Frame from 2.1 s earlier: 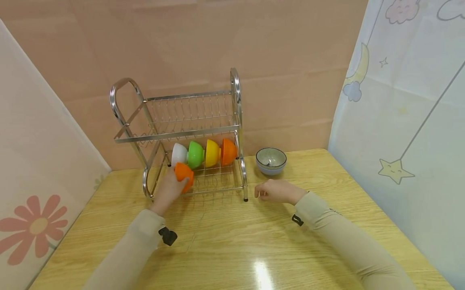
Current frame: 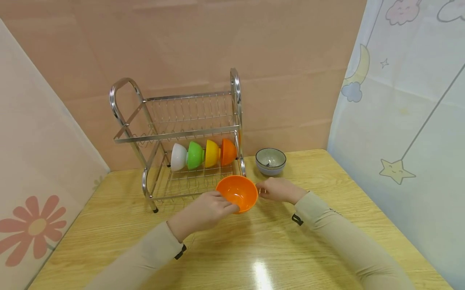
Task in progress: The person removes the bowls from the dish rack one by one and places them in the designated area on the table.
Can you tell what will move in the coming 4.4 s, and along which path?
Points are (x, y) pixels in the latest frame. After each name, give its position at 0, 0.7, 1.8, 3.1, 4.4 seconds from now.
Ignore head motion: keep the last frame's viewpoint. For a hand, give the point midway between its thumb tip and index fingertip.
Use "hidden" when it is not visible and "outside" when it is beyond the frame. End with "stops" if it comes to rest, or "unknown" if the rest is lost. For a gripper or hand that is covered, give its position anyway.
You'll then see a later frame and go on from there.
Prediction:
left hand: (237, 215) (235, 214) (232, 210) (235, 210) (215, 215)
right hand: (262, 198) (263, 198) (244, 207) (245, 207) (249, 206)

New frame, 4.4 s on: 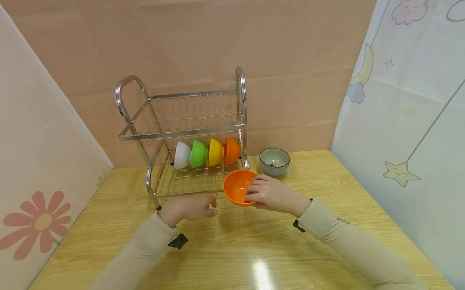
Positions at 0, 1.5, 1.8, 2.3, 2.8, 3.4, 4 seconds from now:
orange plastic bowl: (240, 188) (271, 189) (269, 191) (268, 189) (266, 186) (264, 185) (263, 182)
right hand: (252, 205) (282, 203) (280, 204) (275, 204) (272, 206) (268, 205) (266, 201)

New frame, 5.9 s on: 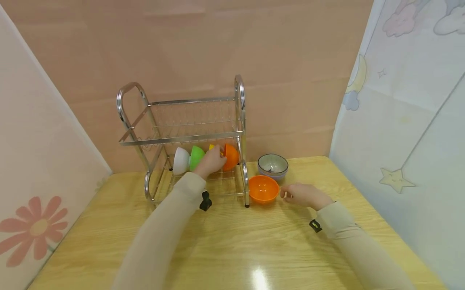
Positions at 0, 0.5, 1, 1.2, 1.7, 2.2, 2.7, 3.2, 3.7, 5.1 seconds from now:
orange plastic bowl: (231, 157) (231, 157) (232, 156) (232, 156) (229, 155) (223, 156) (217, 174) (235, 190) (241, 203) (241, 199)
left hand: (228, 155) (233, 157) (232, 158) (233, 157) (230, 155) (220, 153) (215, 180) (232, 213) (236, 222) (239, 220)
right hand: (290, 201) (290, 200) (291, 201) (292, 201) (291, 200) (289, 198) (294, 199) (293, 199) (291, 199) (248, 221)

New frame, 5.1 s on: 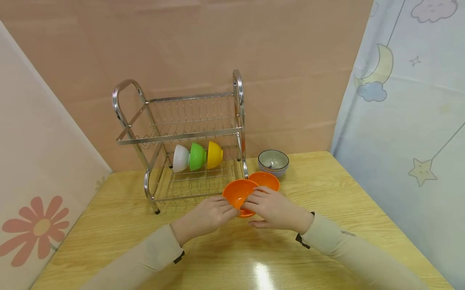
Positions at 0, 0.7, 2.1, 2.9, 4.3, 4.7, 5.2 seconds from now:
orange plastic bowl: (240, 197) (240, 198) (241, 199) (244, 197) (270, 176) (267, 181) (265, 182)
left hand: (239, 218) (239, 219) (236, 206) (221, 216) (225, 231) stops
right hand: (248, 219) (252, 217) (253, 216) (255, 214) (275, 191) (273, 195) (270, 196)

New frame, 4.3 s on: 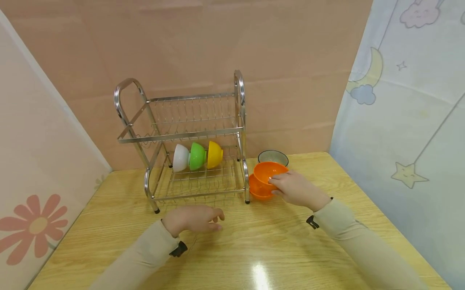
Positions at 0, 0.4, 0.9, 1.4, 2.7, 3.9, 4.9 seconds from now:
orange plastic bowl: (270, 176) (267, 181) stops
right hand: (275, 191) (273, 195) (270, 196) (269, 196) (273, 191) (274, 198) (292, 192)

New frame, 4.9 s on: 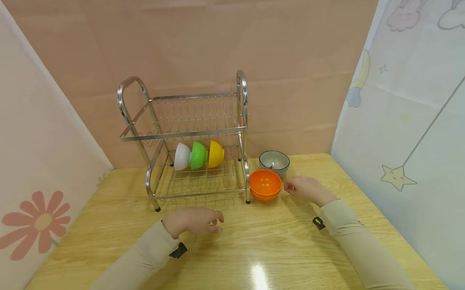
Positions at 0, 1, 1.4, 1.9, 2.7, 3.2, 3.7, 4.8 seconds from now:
yellow plastic bowl: (216, 154) (216, 154) (216, 154) (217, 153) (216, 151) (220, 158) (225, 164) (245, 198)
left hand: (225, 232) (211, 145) (213, 149) (216, 154) (215, 147) (221, 158) (227, 181) (242, 218)

